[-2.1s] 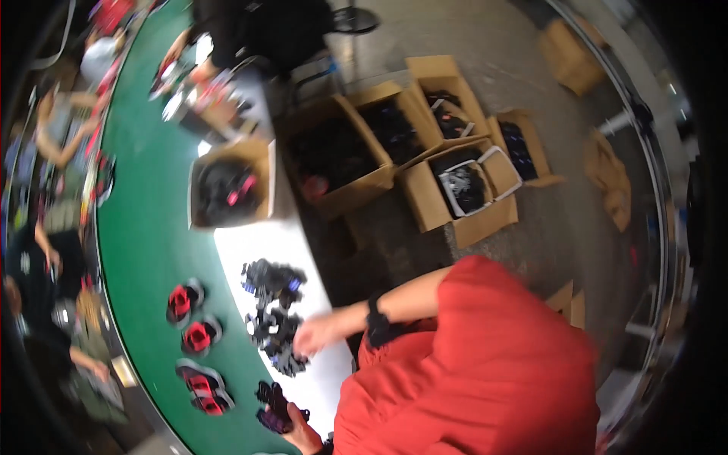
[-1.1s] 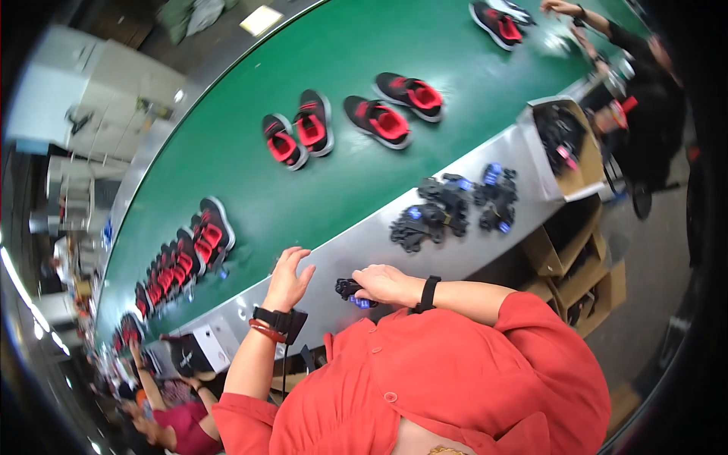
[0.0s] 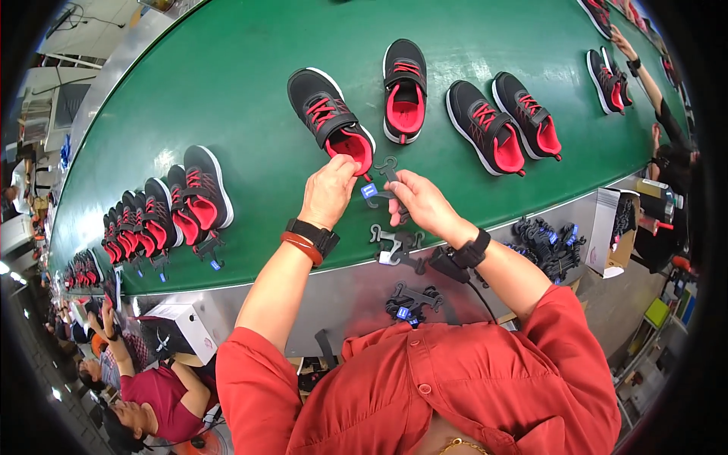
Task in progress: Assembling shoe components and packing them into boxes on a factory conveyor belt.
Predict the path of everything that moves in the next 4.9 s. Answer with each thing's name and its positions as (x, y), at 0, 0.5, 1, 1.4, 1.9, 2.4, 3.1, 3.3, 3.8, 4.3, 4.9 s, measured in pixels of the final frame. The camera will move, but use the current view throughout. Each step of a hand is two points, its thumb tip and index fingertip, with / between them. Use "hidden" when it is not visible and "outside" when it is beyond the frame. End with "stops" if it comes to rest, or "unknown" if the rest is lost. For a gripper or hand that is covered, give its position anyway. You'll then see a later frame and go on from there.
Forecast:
black and red sneaker: (331, 117) (335, 123) (332, 128) (331, 132) (332, 137) (335, 141) (337, 141) (336, 139) (321, 137) stops
black and red sneaker: (404, 91) (404, 91) (402, 94) (390, 101) (398, 105) (399, 108) (404, 105) (385, 108) (363, 116) stops
plastic shoe hanger with blue label: (384, 190) (368, 205) (365, 177) (369, 178) (366, 182) (372, 183) (378, 182) (372, 196) (354, 191) stops
plastic shoe hanger with blue label: (392, 243) (392, 243) (392, 243) (392, 243) (392, 243) (392, 243) (392, 243) (392, 243) (393, 236) (417, 243) (510, 236)
plastic shoe hanger with blue label: (406, 253) (406, 253) (406, 253) (406, 253) (406, 253) (406, 253) (406, 253) (406, 253) (404, 229) (406, 240) (451, 272)
left hand: (354, 178)/(357, 167) (345, 181)/(355, 158) (336, 190)/(351, 168) (341, 187)/(354, 174) (343, 189)/(352, 179) (347, 192)/(357, 179) (351, 194)/(361, 179) (342, 200)/(357, 176) (375, 239)/(359, 214) (398, 229)/(392, 223) (437, 271)/(434, 268)
right hand: (394, 187)/(386, 195) (373, 193)/(372, 206) (407, 151)/(407, 133) (395, 159)/(395, 152) (399, 164)/(398, 154) (399, 164)/(398, 156) (403, 161)/(405, 155) (395, 154)/(393, 149) (414, 239)/(408, 210) (429, 239)/(428, 235) (514, 237)/(508, 229)

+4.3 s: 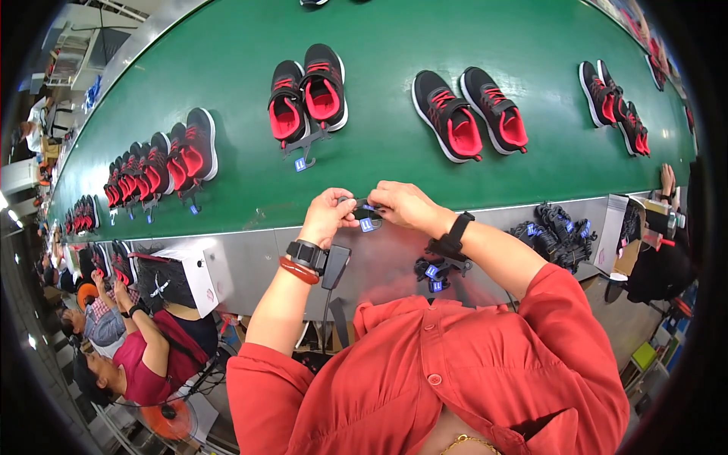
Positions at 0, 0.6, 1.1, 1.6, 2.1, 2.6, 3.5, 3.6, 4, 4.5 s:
black and red sneaker: (447, 116) (447, 116) (447, 116) (436, 118) (417, 112) (409, 119) (363, 123) (362, 123) (354, 125) (351, 121)
black and red sneaker: (494, 110) (494, 110) (494, 110) (494, 110) (480, 107) (466, 109) (396, 121) (394, 122) (380, 125) (386, 121)
black and red sneaker: (596, 94) (596, 94) (596, 94) (596, 94) (596, 94) (596, 94) (596, 94) (596, 94) (577, 94) (541, 94)
black and red sneaker: (612, 90) (612, 90) (612, 90) (612, 90) (612, 90) (612, 90) (612, 90) (612, 90) (599, 89) (569, 102)
plastic shoe hanger with blue label: (367, 213) (466, 218) (482, 174) (462, 201) (447, 174) (445, 162) (392, 176) (391, 176) (379, 180) (383, 178)
plastic shoe hanger with blue label: (356, 207) (408, 256) (413, 258) stops
left hand: (354, 200)/(352, 195) (394, 252)/(392, 249) (420, 193)/(422, 174) (430, 171)/(438, 165) (423, 175)/(432, 160) (413, 171)/(423, 162) (369, 182)/(381, 166) (368, 181)/(381, 166) (360, 185)/(372, 170) (366, 171)/(375, 160)
right hand: (383, 213)/(380, 208) (476, 226)/(469, 215) (482, 188)/(486, 165) (465, 190)/(456, 189) (495, 144)/(489, 129) (475, 160)/(479, 149) (501, 115)/(491, 97) (546, 108)/(546, 91) (579, 129)/(585, 114) (532, 127)/(537, 118)

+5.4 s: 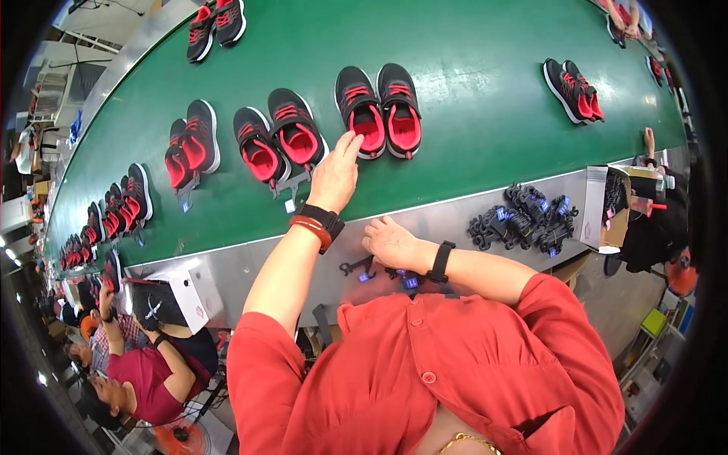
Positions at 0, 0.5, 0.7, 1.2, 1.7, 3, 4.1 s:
black and red sneaker: (359, 111) (343, 115) (344, 114) (346, 116) (348, 122) (323, 130) (341, 126)
black and red sneaker: (399, 109) (399, 109) (399, 109) (399, 109) (396, 109) (372, 116) (383, 123)
plastic shoe hanger with blue label: (358, 267) (387, 177) (386, 178) (376, 190) (378, 174) (342, 181) hidden
left hand: (353, 165)/(359, 141) (359, 167)/(362, 156) (359, 164)/(361, 155) (350, 165)/(357, 144) (349, 182)/(370, 160) (334, 186)/(352, 171) (394, 159)/(413, 131)
right hand: (375, 250)/(376, 246) (403, 184)/(396, 171) (402, 185)/(396, 171) (391, 186)/(379, 177) (411, 162)/(404, 148) (381, 160)/(380, 157) (568, 111)/(580, 102)

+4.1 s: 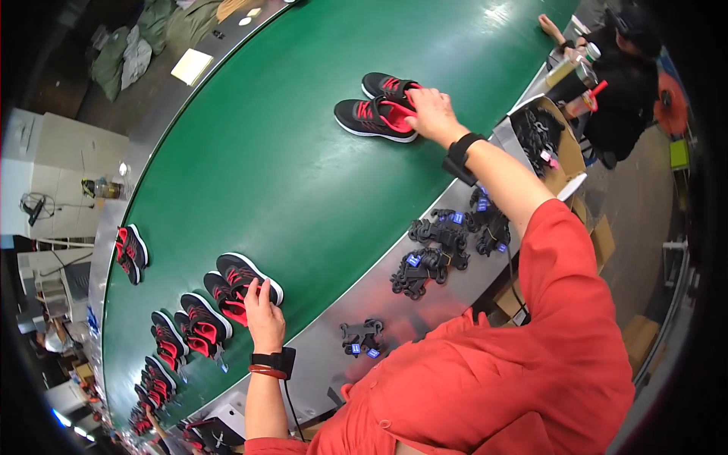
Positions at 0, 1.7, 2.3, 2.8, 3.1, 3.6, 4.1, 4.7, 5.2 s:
black and red sneaker: (227, 298) (213, 324) stops
black and red sneaker: (250, 279) (226, 310) stops
black and red sneaker: (375, 119) (270, 256) (265, 261) (265, 264) (262, 266) (256, 272) (234, 291) stops
black and red sneaker: (392, 91) (281, 233) (281, 233) (280, 231) (278, 231) (275, 251) (250, 271) stops
bundle of black plastic hangers: (362, 338) (362, 338) (362, 338) (362, 338) (362, 338) (362, 338) (335, 330) (361, 328) (372, 324)
plastic shoe hanger with blue label: hidden (324, 304) (306, 309) (296, 287) (293, 289) (261, 322) stops
left hand: (267, 304)/(264, 279) (300, 291)/(296, 283) (302, 299)/(300, 278) (291, 304)/(294, 283) (289, 301)/(293, 288) (268, 321)/(269, 290) (311, 328)/(305, 311) (342, 325)/(340, 312) (359, 318)/(358, 307)
right hand: (408, 117)/(413, 94) (336, 300)/(341, 302) (305, 290)/(313, 292) (313, 263)/(305, 255) (306, 270)/(304, 266) (317, 303)/(310, 298) (362, 325)/(362, 320) (371, 325)/(365, 319) (371, 316)/(370, 312)

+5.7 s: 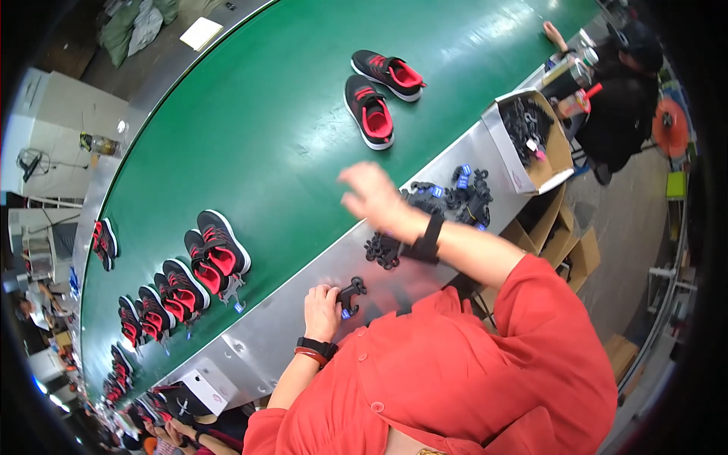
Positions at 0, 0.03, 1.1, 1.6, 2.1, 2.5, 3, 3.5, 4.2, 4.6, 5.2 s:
black and red sneaker: (370, 111) (370, 111) (251, 198) (244, 204) (239, 209) (234, 213) (232, 210) (223, 219) (212, 212) (247, 206) (297, 267)
black and red sneaker: (387, 75) (387, 75) (269, 154) (264, 173) (264, 173) (264, 173) (264, 173) (267, 173) (260, 175) (263, 215) (263, 215)
bundle of black plastic hangers: (349, 296) (350, 296) (354, 290) (361, 289) (391, 266) stops
plastic shoe hanger with blue label: hidden hidden hidden hidden (296, 248) (284, 239) (281, 242) (268, 231) (271, 231) (278, 256) (278, 256)
left hand: (338, 305)/(338, 291) (339, 304)/(339, 291) (313, 293)/(313, 276) (268, 229)/(264, 211) (281, 238)/(279, 230) (279, 239)/(277, 230) (279, 240)/(275, 221) (273, 249)/(274, 228) (274, 245)/(276, 227) (291, 277)/(271, 252) (334, 291)/(316, 277)
right hand: (349, 199)/(345, 179) (357, 174)/(355, 151) (280, 195)/(263, 169) (373, 283)/(365, 276) (327, 253)/(327, 252) (310, 238)/(305, 230) (295, 233)/(298, 238) (297, 205)/(288, 197) (290, 205)/(289, 204) (322, 245)/(305, 237) (399, 270)/(373, 261)

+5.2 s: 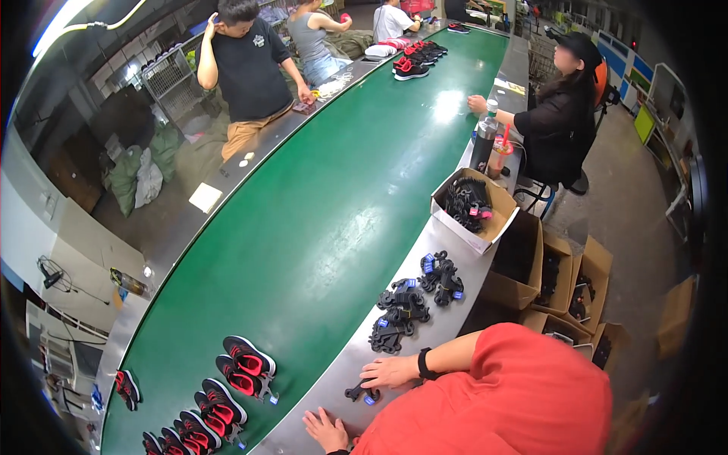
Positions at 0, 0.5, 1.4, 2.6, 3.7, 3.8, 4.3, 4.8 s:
right hand: (393, 386)/(362, 386) (394, 378)/(371, 380) (402, 375)/(380, 376) (403, 372)/(384, 371) (407, 372)/(395, 371) (402, 370)/(394, 368) (397, 368)/(394, 365) (410, 368)/(407, 361)

